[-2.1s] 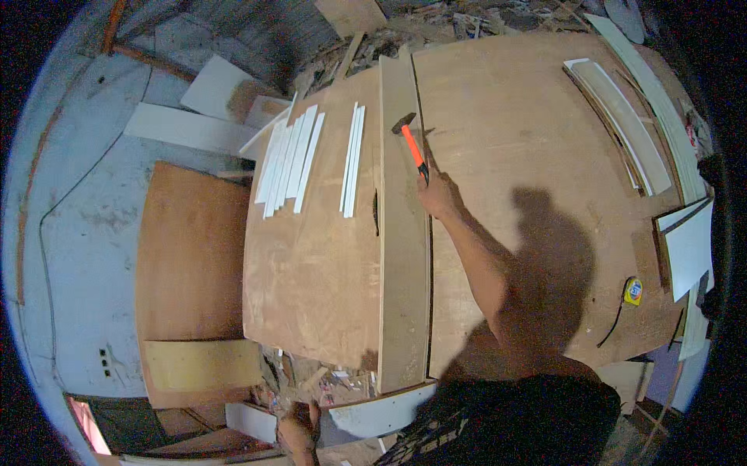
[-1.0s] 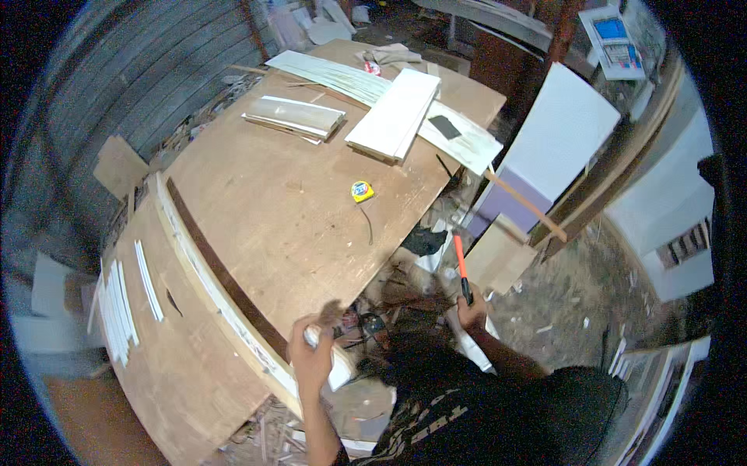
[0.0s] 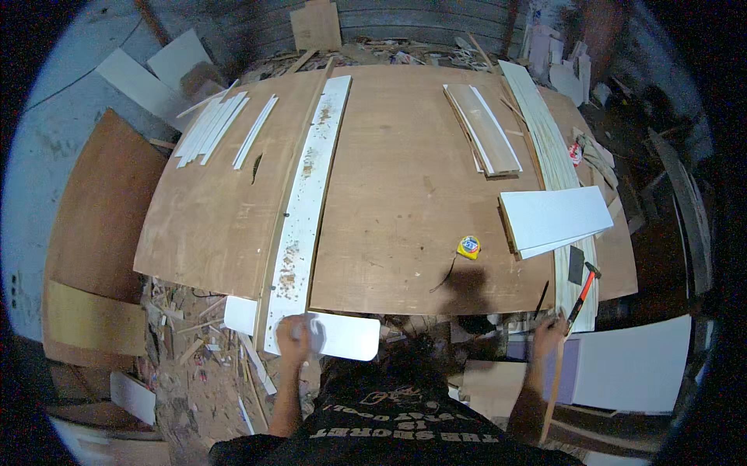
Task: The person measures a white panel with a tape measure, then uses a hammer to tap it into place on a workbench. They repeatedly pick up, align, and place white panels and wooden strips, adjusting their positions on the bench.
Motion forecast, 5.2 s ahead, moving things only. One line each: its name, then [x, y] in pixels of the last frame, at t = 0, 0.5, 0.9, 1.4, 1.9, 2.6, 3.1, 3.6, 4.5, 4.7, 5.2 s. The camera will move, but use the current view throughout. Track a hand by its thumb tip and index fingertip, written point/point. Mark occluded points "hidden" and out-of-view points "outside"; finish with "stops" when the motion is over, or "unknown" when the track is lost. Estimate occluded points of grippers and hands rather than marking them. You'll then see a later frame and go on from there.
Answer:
orange-handled hammer: [584, 294] [552, 309] stops
white T-shaped wooden saw fence: [303, 210] [307, 211] [319, 217] [354, 217] [350, 218] [341, 217] [335, 212] [340, 213] [327, 218] [327, 221] [349, 222]
yellow and blue tape measure: [468, 247] [468, 247] [468, 247] [468, 247] [468, 247] [468, 247] [468, 247] [468, 247] [395, 249] [383, 249] [212, 335]
left hand: [303, 327]/[301, 319] [236, 310]/[235, 309] [250, 312]/[248, 305] [258, 298]/[259, 295] [259, 302]/[261, 311] [256, 299]/[252, 309] [254, 296]/[254, 309] [265, 299]/[263, 310] [249, 300]/[249, 302] [252, 300]/[255, 302] [239, 335]/[254, 338]
right hand: [548, 318]/[559, 306] [374, 336]/[376, 332] [404, 338]/[416, 337] [429, 348]/[441, 351] [425, 346]/[443, 351] [417, 336]/[435, 343] [415, 336]/[424, 339] [413, 344]/[422, 350] [397, 254]/[419, 244] [377, 255]/[396, 246] [224, 346]/[239, 335]

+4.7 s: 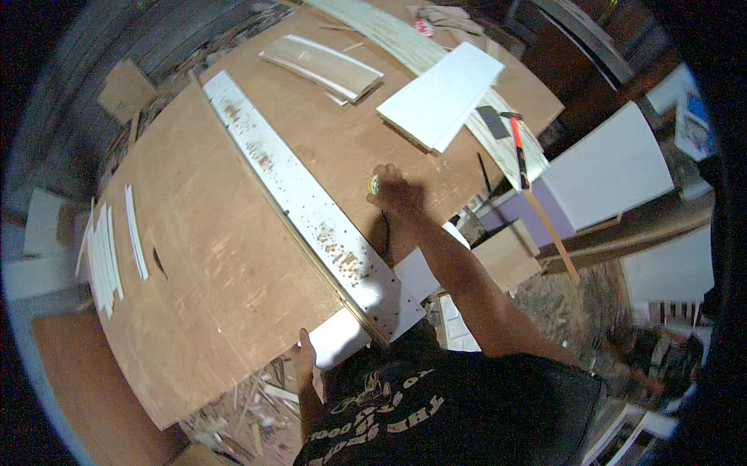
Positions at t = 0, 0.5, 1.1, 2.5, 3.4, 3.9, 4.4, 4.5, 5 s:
white T-shaped wooden saw fence: [303, 207] [324, 192] [324, 192] hidden hidden hidden hidden hidden hidden
yellow and blue tape measure: [376, 185] [284, 421] outside outside [580, 393] [556, 361] [566, 353] [567, 351] [567, 377]
left hand: [304, 330]/[304, 332] [338, 361]/[348, 351] [419, 417]/[425, 409] [635, 369]/[629, 369] [600, 357]/[598, 351] [600, 313]/[600, 310] [603, 314]/[602, 310] [603, 316]/[602, 312] [605, 321]/[604, 315]
right hand: [372, 195]/[380, 176] [342, 381]/[345, 357] [399, 425]/[424, 404] [523, 456]/[526, 454] [575, 389]/[570, 389] [554, 359]/[551, 358] [566, 353]/[562, 350] [566, 351]/[562, 348] [554, 371]/[550, 370]

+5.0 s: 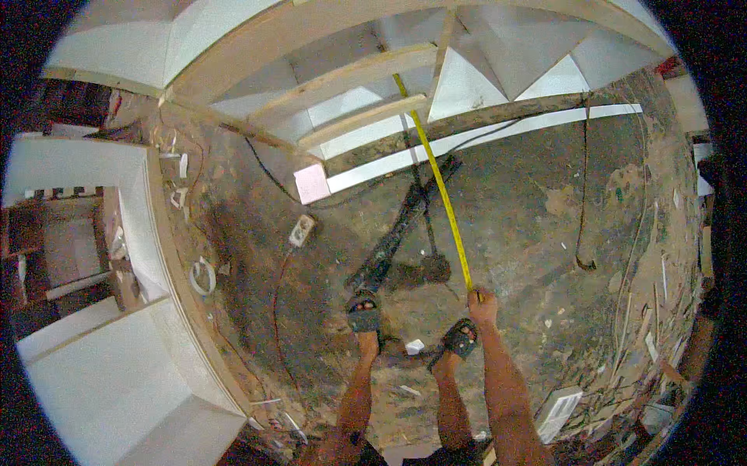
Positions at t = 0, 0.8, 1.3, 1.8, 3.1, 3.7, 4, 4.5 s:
yellow and blue tape measure: [475, 297] [460, 255] [453, 258] [455, 257] stops
left hand: [361, 436]/[351, 431] [346, 432]/[341, 424] [348, 428]/[342, 422] [345, 429]/[342, 425] [348, 429]/[337, 420] [334, 429]/[332, 423] [337, 431]/[335, 421] [348, 430]/[343, 426]
right hand: [471, 292]/[474, 291] [456, 250]/[459, 251] [446, 254]/[452, 254] [449, 253]/[454, 249] [450, 253]/[457, 253] stops

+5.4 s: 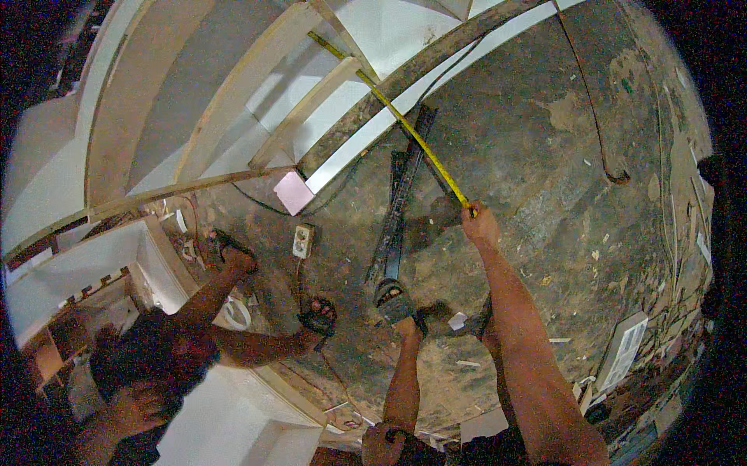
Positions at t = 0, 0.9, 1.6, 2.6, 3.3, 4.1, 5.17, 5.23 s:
yellow and blue tape measure: [473, 212] [474, 206] [476, 206] [474, 206] [494, 369] [634, 405] hidden hidden
left hand: [402, 431]/[397, 426] [403, 431]/[394, 429] [403, 432]/[394, 430] [402, 430]/[389, 431] [396, 397]/[389, 390] [658, 382]/[648, 377] unknown
right hand: [464, 209]/[471, 204] [467, 204]/[474, 200] [467, 204]/[474, 198] [466, 203]/[472, 198] [489, 372]/[492, 366] [645, 410]/[643, 394] unknown

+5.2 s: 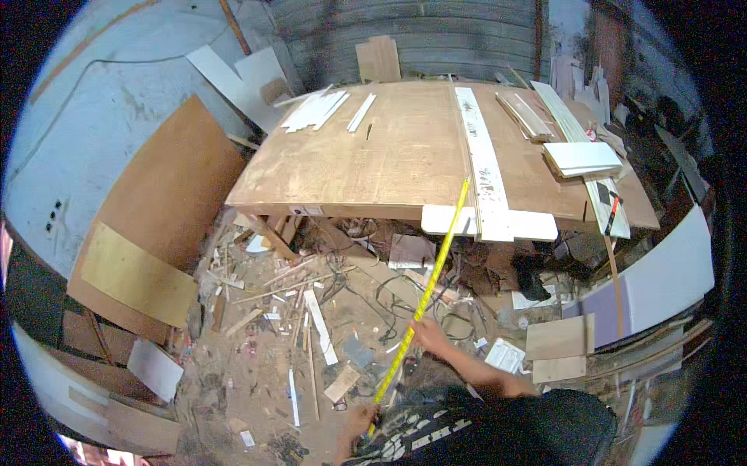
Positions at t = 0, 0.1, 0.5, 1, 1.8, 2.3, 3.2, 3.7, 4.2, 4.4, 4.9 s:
white T-shaped wooden saw fence: [482, 161] [482, 161] [482, 161] [482, 161] [482, 161] [482, 161] [495, 149] stops
yellow and blue tape measure: [366, 429] [358, 405] [328, 255] [316, 158] [311, 157] [334, 153] [330, 154] [333, 160] [327, 150] stops
left hand: [376, 407]/[376, 413] [365, 385]/[366, 389] [332, 250]/[331, 256] [322, 156]/[320, 163] [320, 153]/[318, 156] [337, 155]/[337, 156] [336, 152]/[334, 152] [338, 158]/[337, 160] [333, 150]/[332, 151] stops
right hand: [408, 323]/[410, 329] [399, 302]/[401, 311] [364, 243]/[361, 253] [406, 197]/[403, 202] [408, 153]/[403, 157] [424, 148]/[422, 153] [490, 178]/[504, 177] [494, 176]/[502, 177] [490, 176]/[499, 176] stops

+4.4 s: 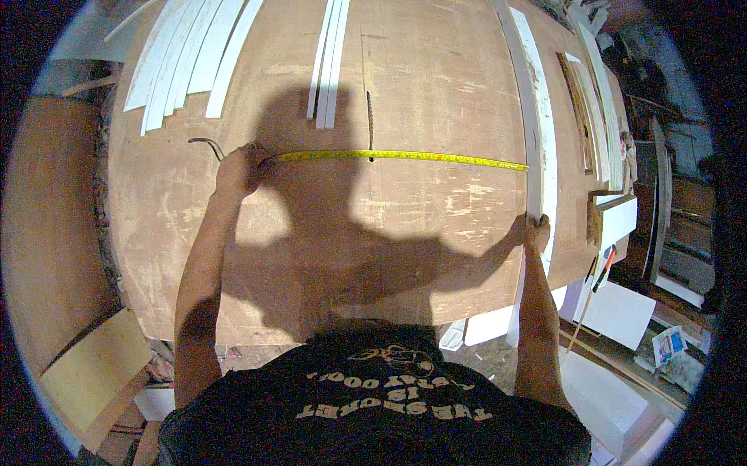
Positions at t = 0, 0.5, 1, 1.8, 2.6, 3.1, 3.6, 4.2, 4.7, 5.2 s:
white T-shaped wooden saw fence: [539, 156] [537, 157] [538, 164] [539, 166] [536, 171] [525, 182] [520, 181] [502, 189] [528, 223] [528, 223]
yellow and blue tape measure: [253, 162] [251, 162] [256, 162] [256, 160] [256, 158] [234, 168] [229, 218] [322, 317] [400, 298] [423, 310]
left hand: [270, 159]/[264, 155] [268, 160]/[266, 154] [263, 162]/[265, 156] [264, 158]/[265, 157] [266, 156]/[264, 157] [245, 162]/[238, 162] [242, 218]/[240, 201] [336, 291]/[320, 267] [417, 264]/[402, 246] [465, 283]/[461, 266]
right hand: [528, 215]/[537, 216] [529, 216]/[537, 217] [525, 216]/[536, 217] [526, 216]/[534, 216] [521, 213]/[532, 214] [511, 210]/[516, 209] [509, 206]/[513, 203] [500, 190]/[498, 187] [532, 285]/[538, 272] [546, 350]/[547, 346]

